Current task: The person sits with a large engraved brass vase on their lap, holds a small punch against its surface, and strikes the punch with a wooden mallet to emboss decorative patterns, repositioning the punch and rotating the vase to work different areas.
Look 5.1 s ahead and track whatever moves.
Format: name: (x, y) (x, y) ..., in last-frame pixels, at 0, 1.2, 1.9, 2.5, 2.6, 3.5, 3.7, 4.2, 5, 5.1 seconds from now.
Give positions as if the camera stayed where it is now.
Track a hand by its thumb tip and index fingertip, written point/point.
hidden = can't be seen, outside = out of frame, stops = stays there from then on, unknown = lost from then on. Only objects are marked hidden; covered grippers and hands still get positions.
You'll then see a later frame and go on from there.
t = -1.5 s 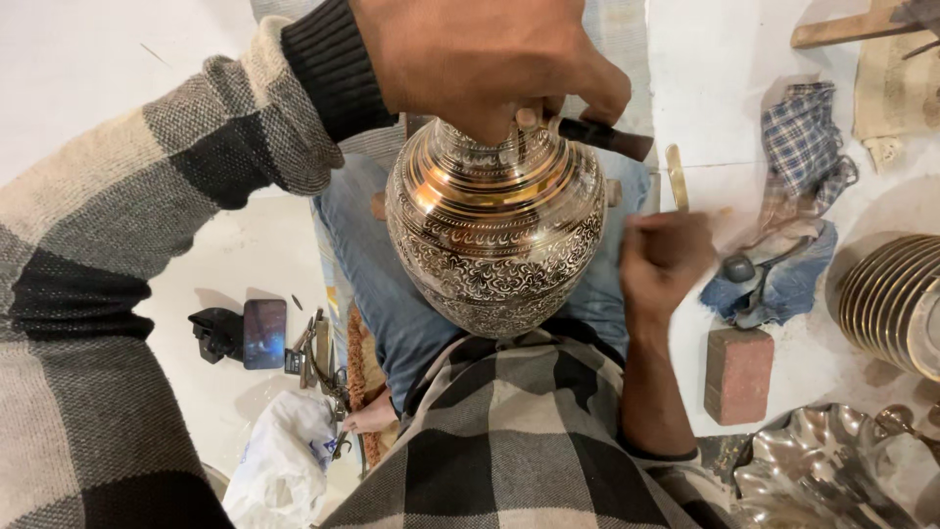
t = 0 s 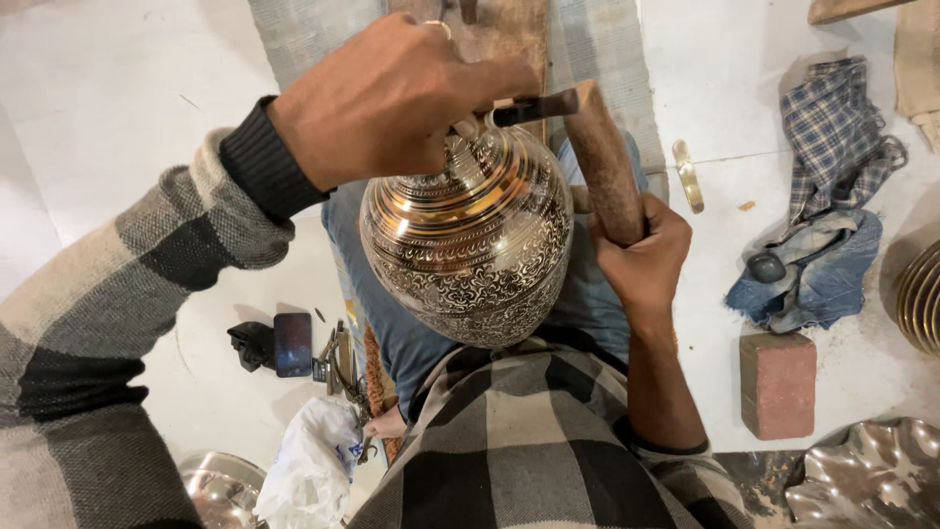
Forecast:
wooden mallet stick: (604, 165) (613, 170) (653, 174) (635, 173) (697, 201) (568, 72) (742, 51) (638, 15) (672, 27) (601, 24)
small dark-handled punch: (523, 110) (522, 119) (524, 124) (527, 131) (528, 129) (428, 69) (427, 66) (429, 63) (442, 61) (445, 60)
left hand: (435, 112)/(524, 79) (432, 119)/(527, 82) (437, 108)/(539, 87) (443, 108)/(547, 91) (446, 106)/(545, 90) (396, 119)/(392, 45) (397, 119)/(391, 43) (393, 123)/(386, 34) (399, 103)/(411, 30) (397, 115)/(413, 32)
right hand: (599, 219)/(610, 220) (599, 222)/(614, 231) (602, 215)/(631, 242) (597, 223)/(610, 224) (600, 219)/(616, 224) (609, 144)/(630, 111) (638, 79)/(665, 81) (697, 65)/(708, 42) (671, 104)/(686, 97) (679, 94)/(697, 93)

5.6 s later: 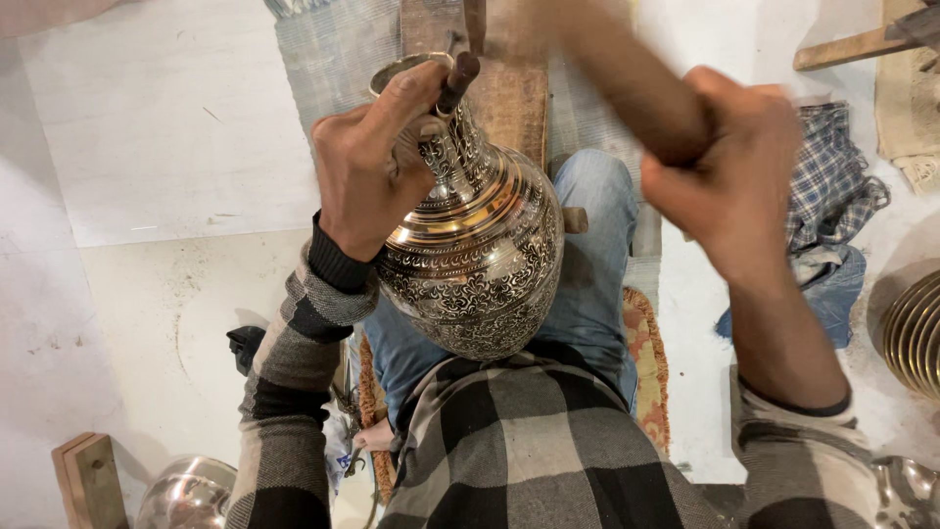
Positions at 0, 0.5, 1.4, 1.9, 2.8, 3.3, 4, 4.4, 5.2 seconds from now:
wooden mallet stick: (624, 73) (650, 87) (639, 125) (591, 141) (722, 109) (597, 122) (689, 150) (649, 168) (638, 124)
small dark-handled punch: (455, 88) (482, 81) (419, 65) (478, 111) (477, 98) (482, 104) (485, 119) (490, 124) (499, 102)
left hand: (404, 143)/(433, 62) (406, 112)/(459, 59) (422, 103)/(415, 54) (415, 111)/(466, 82) (428, 108)/(462, 67) (421, 120)/(467, 79) (412, 119)/(479, 87) (417, 120)/(483, 94) (438, 112)/(485, 75)
right hand: (651, 146)/(680, 145) (619, 151)/(631, 153) (602, 195)/(615, 191) (606, 211)/(632, 194) (623, 177)/(635, 187) (647, 198)/(663, 197) (613, 188)/(624, 191) (611, 194)/(612, 205) (631, 176)/(648, 175)

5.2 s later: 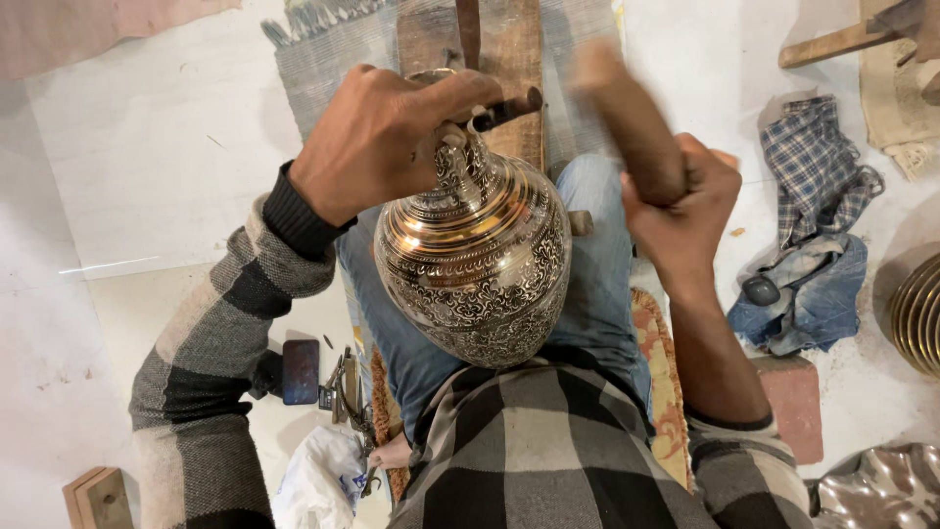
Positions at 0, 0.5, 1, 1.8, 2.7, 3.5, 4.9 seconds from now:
wooden mallet stick: (634, 126) (688, 165) (601, 170) (657, 182) (606, 184) (677, 226) (717, 202)
small dark-handled punch: (501, 113) (496, 122) (498, 116) (511, 133) (513, 142) (518, 148) (523, 133)
left hand: (442, 126)/(487, 88) (428, 136)/(486, 96) (431, 123)/(491, 94) (436, 131)/(516, 100) (432, 119)/(520, 104) (442, 125)/(533, 115) (436, 126)/(525, 96)
right hand: (631, 177)/(647, 175) (628, 188)/(640, 198) (626, 226)/(639, 215) (594, 214)/(606, 222) (605, 229)/(614, 228) (598, 232)/(609, 234) (610, 230)/(631, 228)

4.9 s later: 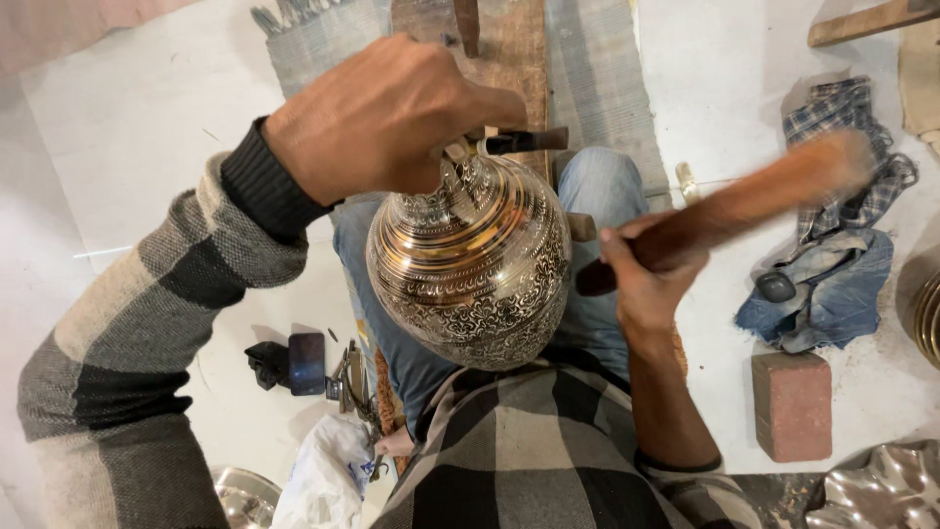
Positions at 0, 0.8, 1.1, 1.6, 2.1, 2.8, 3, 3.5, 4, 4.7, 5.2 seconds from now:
wooden mallet stick: (727, 209) (596, 271) (601, 240) (656, 216) (623, 236) (617, 205) (619, 205) (632, 209) (664, 233) (627, 245) (649, 257)
small dark-handled punch: (517, 143) (525, 112) (525, 148) (526, 141) (530, 145) (541, 140) (543, 140) (541, 146) (540, 157) (538, 168) (533, 169)
left hand: (425, 136)/(518, 103) (451, 116)/(511, 79) (445, 125)/(531, 107) (446, 128)/(520, 107) (460, 126)/(534, 110) (480, 128)/(537, 109) (477, 127)/(525, 116) (486, 132)/(537, 119) (486, 134)/(546, 122) (486, 156)/(543, 134) (482, 154)/(527, 142)
right hand: (613, 235)/(635, 234) (553, 332)/(568, 324) (569, 301)/(589, 284) (582, 276)/(593, 269) (577, 277)/(586, 270) (572, 268)/(588, 260) (576, 269)/(589, 258) (581, 268)/(601, 260) (580, 274)/(597, 267) (570, 295)/(583, 288) (566, 303)/(576, 299)

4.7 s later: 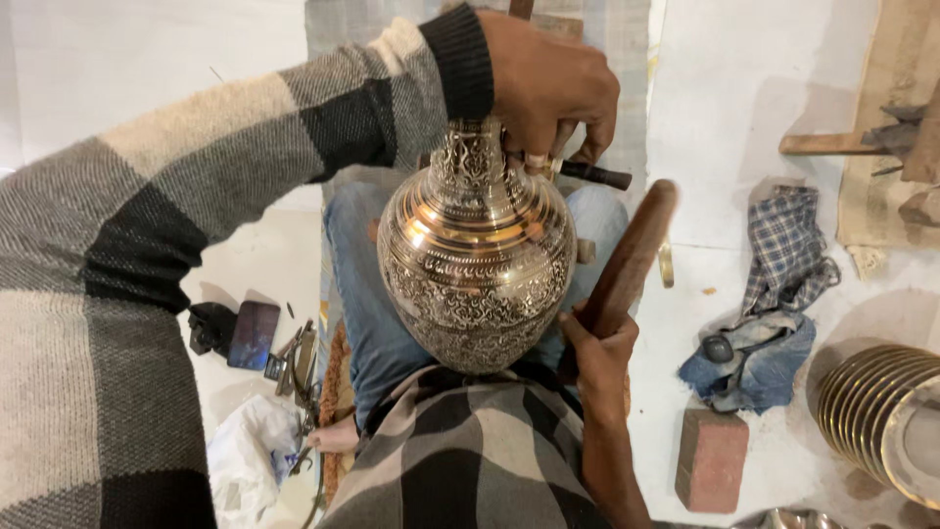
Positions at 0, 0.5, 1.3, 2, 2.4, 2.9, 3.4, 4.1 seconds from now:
wooden mallet stick: (626, 272) (643, 287) (614, 245) (646, 204) (517, 71) (432, 57) (379, 39) (337, 35)
small dark-handled punch: (587, 172) (576, 175) (608, 132) (439, 103) (449, 119) (453, 128) (443, 118) (448, 122)
engraved brass vase: (476, 245) (476, 245) (476, 245) (495, 232) stops
left hand: (545, 149)/(598, 143) (535, 148)/(575, 149) (557, 94)/(614, 99) (467, 122)/(454, 88) (469, 126)/(462, 97) (459, 127)/(456, 102) (464, 125)/(456, 96) (454, 132)/(458, 113)
right hand: (563, 308)/(577, 304) (558, 315)/(569, 312) (578, 302)/(590, 291) (604, 295)/(616, 274) (661, 161)/(660, 100) (567, 94)/(556, 21) (578, 66)/(575, 7) (563, 85)/(569, 25)

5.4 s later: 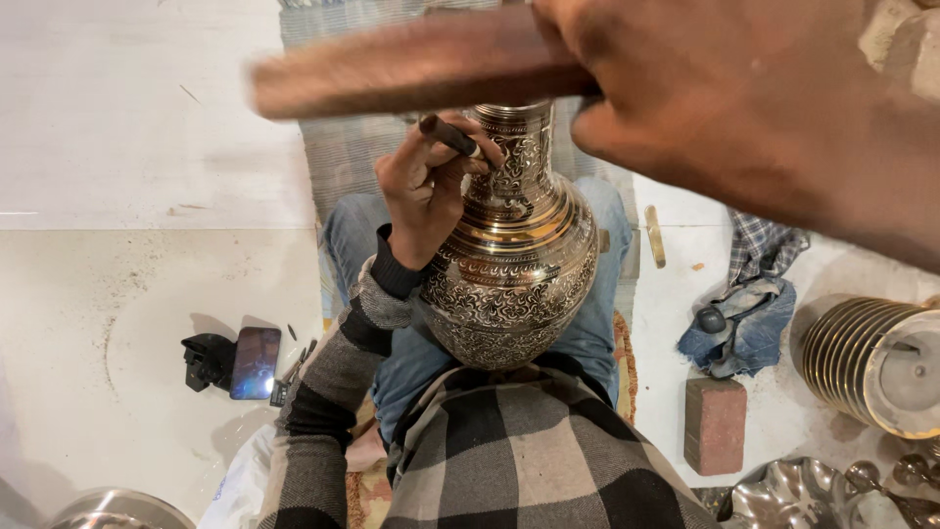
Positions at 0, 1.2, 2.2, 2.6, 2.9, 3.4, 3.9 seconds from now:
wooden mallet stick: (433, 65) (565, 50) (442, 41) (479, 73) (424, 42) (424, 46) (483, 63)
small dark-handled punch: (454, 138) (471, 112) (465, 124) (473, 133) (466, 123) stops
left hand: (472, 148)/(477, 121) (475, 128)/(476, 85) (487, 135)/(471, 100) (480, 129)/(479, 105) (477, 131)/(470, 101) (476, 131)/(459, 94) (475, 128)/(475, 101)
right hand: (605, 87)/(617, 40) (608, 148)/(631, 105) (653, 122)/(654, 58) (655, 121)/(670, 71) (628, 118)/(638, 64) (626, 117)/(626, 65) (655, 122)/(656, 74)

